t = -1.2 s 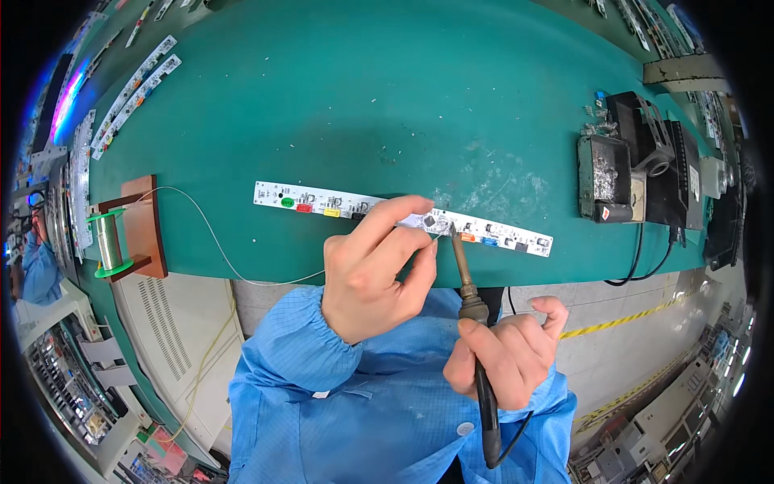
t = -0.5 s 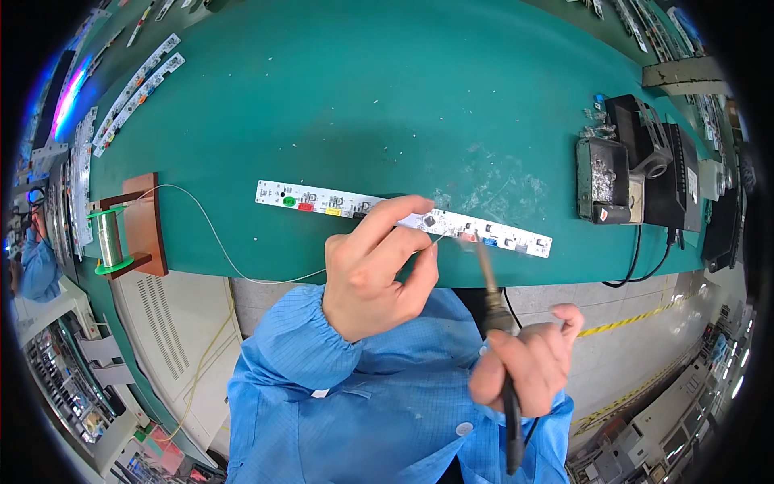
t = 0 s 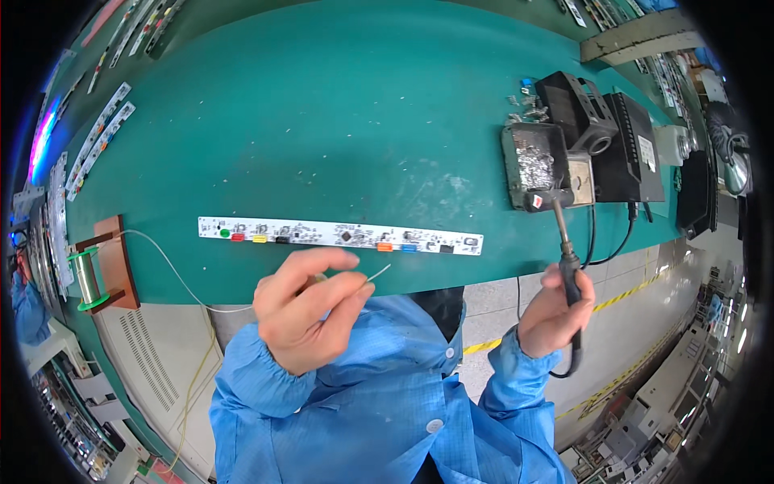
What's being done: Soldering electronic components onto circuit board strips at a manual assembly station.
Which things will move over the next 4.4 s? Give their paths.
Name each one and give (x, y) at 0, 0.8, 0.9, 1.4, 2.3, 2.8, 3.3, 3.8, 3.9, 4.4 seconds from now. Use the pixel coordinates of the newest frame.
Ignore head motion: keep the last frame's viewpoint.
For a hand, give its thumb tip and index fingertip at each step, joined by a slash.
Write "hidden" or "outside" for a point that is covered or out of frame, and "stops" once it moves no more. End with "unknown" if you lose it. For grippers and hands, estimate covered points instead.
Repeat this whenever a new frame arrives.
soldering iron: (570, 269) (542, 273) (542, 277) (568, 308) (547, 284) (548, 278) (584, 287) (562, 278) (556, 277) (541, 289)
solder wire: (200, 302) (216, 301) (215, 301) (219, 302) (198, 274) (198, 274) (198, 274) (217, 291) (215, 291) (228, 303)
left hand: (361, 287)/(359, 279) (380, 290)/(385, 283) (380, 287)/(383, 280) (381, 281)/(385, 274) (421, 284)/(426, 259) (528, 199)/(540, 138) (498, 223)/(525, 151) (365, 264)/(372, 243) (362, 256)/(366, 238) (409, 299)/(414, 292)
right hand: (582, 307)/(577, 265) (529, 293)/(539, 277) (528, 296)/(537, 282) (587, 328)/(583, 308) (531, 306)/(539, 292) (534, 299)/(538, 285) (604, 307)/(599, 287) (597, 296)/(586, 279) (592, 294)/(580, 276) (581, 293)/(561, 281)

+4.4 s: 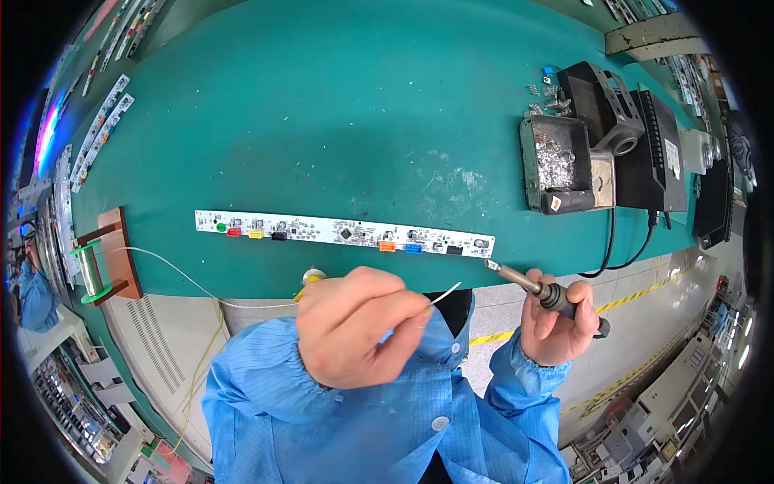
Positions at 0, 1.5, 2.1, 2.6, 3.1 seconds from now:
soldering iron: (553, 296) (578, 278) (572, 282) (568, 281) (609, 301)
solder wire: (224, 302) (224, 290) (163, 261) stops
beige tip-cleaning sponge: (602, 180) (602, 180) (602, 180) (602, 180) (609, 195)
left hand: (412, 303)/(416, 299) (424, 295)/(431, 281) (542, 202)/(560, 125) (538, 197)/(566, 122) (539, 197)/(568, 121)
right hand: (593, 304)/(574, 291) (570, 319)/(582, 286) (558, 306)/(565, 291) (555, 305)/(559, 290) (596, 325)/(608, 308)

